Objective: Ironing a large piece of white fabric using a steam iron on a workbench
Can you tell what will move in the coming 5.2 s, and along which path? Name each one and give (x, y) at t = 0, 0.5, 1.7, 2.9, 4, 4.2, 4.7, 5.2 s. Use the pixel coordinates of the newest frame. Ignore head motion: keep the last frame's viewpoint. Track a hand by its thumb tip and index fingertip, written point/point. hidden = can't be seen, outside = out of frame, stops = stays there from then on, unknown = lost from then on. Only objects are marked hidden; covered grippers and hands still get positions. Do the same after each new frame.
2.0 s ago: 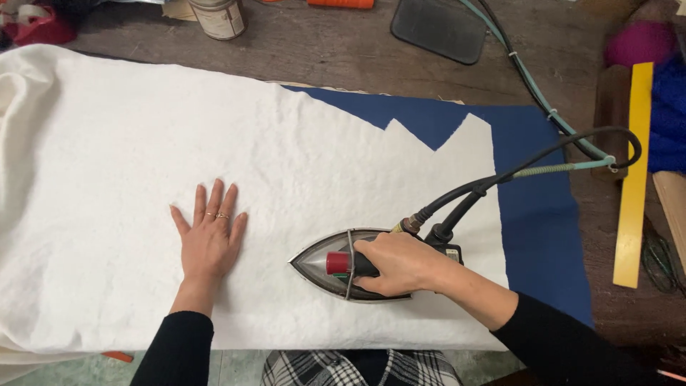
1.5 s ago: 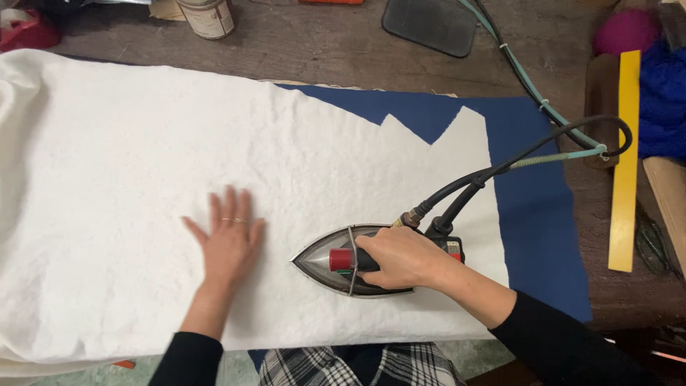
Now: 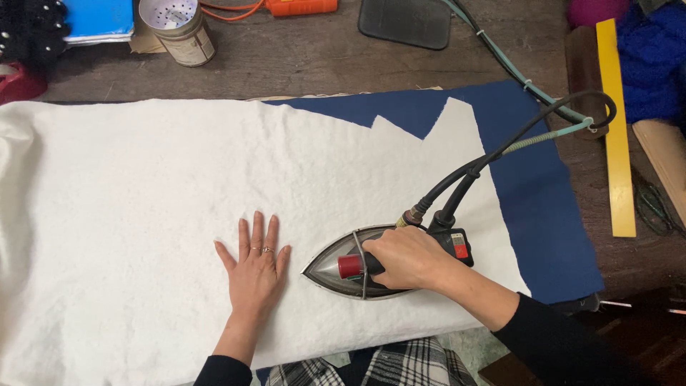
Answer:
steam iron with red knob: (382, 261) (382, 262) (510, 236) (522, 196) (362, 220) stops
left hand: (288, 246)/(275, 218) (288, 247)/(276, 218) (403, 243)/(392, 211) (402, 243)/(392, 211) (270, 237)/(254, 213) stops
right hand: (376, 276)/(376, 259) (372, 279)/(374, 264) (505, 241)/(503, 230) (513, 191)/(516, 184) (355, 220)/(367, 221) (352, 222)/(364, 220) (350, 225)/(360, 219) (350, 228)/(339, 207)

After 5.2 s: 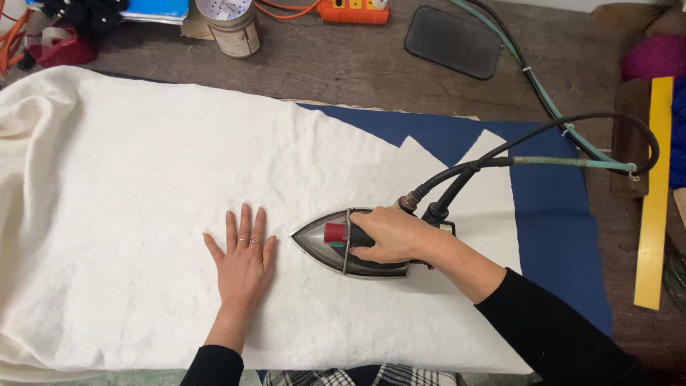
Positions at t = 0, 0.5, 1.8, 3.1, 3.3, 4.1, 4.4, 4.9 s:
steam iron with red knob: (369, 242) (367, 242) (411, 230) (437, 200) (441, 199) (441, 200) (435, 198) (363, 161)
left hand: (275, 237)/(263, 211) (273, 238)/(261, 212) (272, 238)/(258, 207) (331, 202)/(319, 172) (342, 197)/(330, 168) (344, 194)/(331, 165) (343, 193)/(329, 166) (318, 188)/(295, 159)
right hand: (358, 249)/(350, 224) (356, 250)/(354, 226) (402, 234)/(398, 226) (431, 200)/(434, 191) (434, 200)/(437, 190) (438, 201)/(440, 187) (428, 197)/(432, 183) (350, 155)/(362, 144)

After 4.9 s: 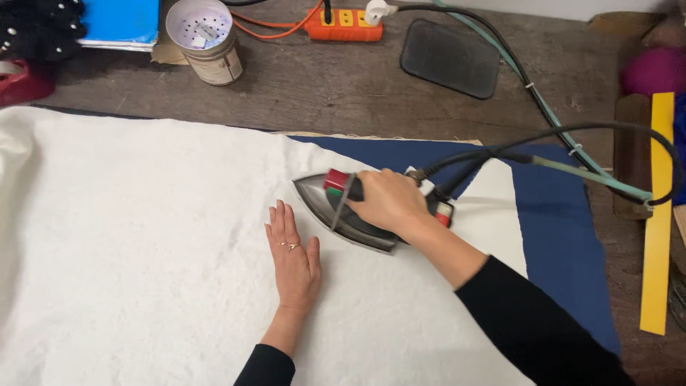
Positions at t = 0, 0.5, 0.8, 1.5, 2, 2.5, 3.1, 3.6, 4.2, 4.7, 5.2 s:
steam iron with red knob: (364, 209) (332, 194) (348, 194) (419, 215) (365, 184) (369, 195) (465, 274) (407, 259) (360, 261) (467, 230) (456, 200)
left hand: (315, 237)/(288, 206) (308, 236)/(282, 208) (312, 236)/(287, 208) (317, 202)/(303, 171) (305, 196)/(287, 171) (295, 195)/(284, 168) (318, 201)/(304, 171) (296, 210)/(292, 180) (256, 232)/(246, 203) (349, 231)/(337, 199) (350, 230)/(338, 198)
right hand: (351, 206)/(362, 187) (315, 179)/(329, 171) (333, 174)/(351, 178) (408, 207)/(420, 184) (351, 168)/(364, 160) (356, 180)/(370, 177) (461, 277)/(465, 261) (398, 272)/(402, 249) (352, 269)/(361, 254) (467, 232)/(467, 208) (451, 191)/(455, 185)

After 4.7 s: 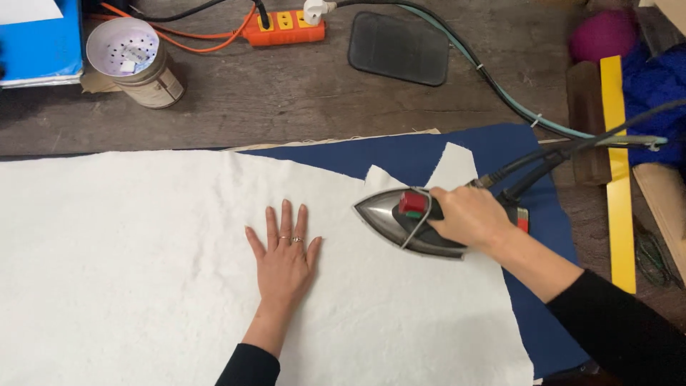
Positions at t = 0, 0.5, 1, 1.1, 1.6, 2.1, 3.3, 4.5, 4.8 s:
steam iron with red knob: (436, 222) (420, 194) (449, 245) (456, 255) (504, 238) (499, 195) (457, 313) (342, 334) (389, 326)
left hand: (321, 239)/(305, 208) (321, 238)/(305, 207) (323, 240)/(306, 210) (323, 241)/(306, 209) (324, 239)/(307, 209) (324, 239)/(307, 209) (311, 296)/(301, 263) (245, 321)/(232, 291) (276, 301)/(263, 272)
right hand: (436, 225)/(434, 200) (414, 186)/(418, 178) (444, 247)/(448, 242) (454, 260)/(456, 251) (500, 241)/(508, 223) (503, 186)/(508, 187) (451, 320)/(451, 302) (333, 342)/(339, 324) (381, 339)/(385, 317)

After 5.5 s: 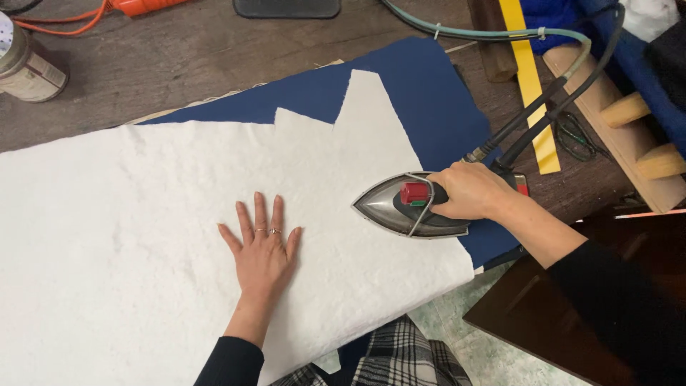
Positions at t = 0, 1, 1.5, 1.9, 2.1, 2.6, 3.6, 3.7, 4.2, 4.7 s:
steam iron with red knob: (434, 204) (423, 218) (408, 233) (397, 242) (389, 248) (346, 272) (267, 310) stops
left hand: (299, 229)/(280, 198) (297, 225)/(276, 196) (295, 226)/(275, 196) (293, 226)/(274, 196) (269, 229)/(254, 198) (238, 230)/(221, 201) (223, 229)/(213, 201) (224, 229)/(213, 201) (225, 229)/(213, 201) (231, 228)/(219, 204)
right hand: (432, 206)/(428, 185) (423, 232)/(422, 219) (408, 253)/(406, 237) (398, 262)/(392, 243) (390, 269)/(384, 250) (344, 294)/(341, 268) (261, 329)/(263, 312) (260, 328)/(263, 311) (250, 340)/(262, 315) (253, 340)/(267, 319)

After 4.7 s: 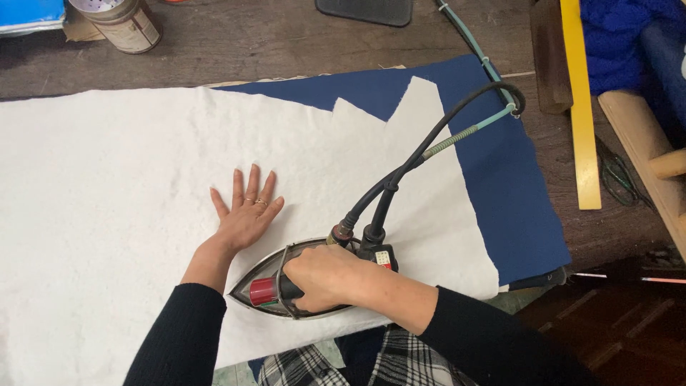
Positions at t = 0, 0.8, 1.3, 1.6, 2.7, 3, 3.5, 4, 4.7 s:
steam iron with red knob: (309, 278) (434, 241) (445, 238) (444, 238) (464, 234) (473, 232) (473, 233) (458, 236) (351, 257)
left hand: (283, 197)/(274, 175) (295, 229)/(287, 198) (314, 247)/(303, 213) (315, 248)/(303, 214) (313, 249)/(301, 213) (317, 250)/(305, 213) (318, 250)/(305, 213) (317, 250)/(303, 213) (256, 199)/(241, 174)
right hand: (293, 299)/(306, 285) (434, 260)/(435, 250) (443, 252)/(442, 241) (442, 252)/(436, 238) (467, 244)/(471, 242) (471, 244)/(483, 237) (470, 244)/(483, 238) (455, 249)/(467, 241) (342, 282)/(343, 258)

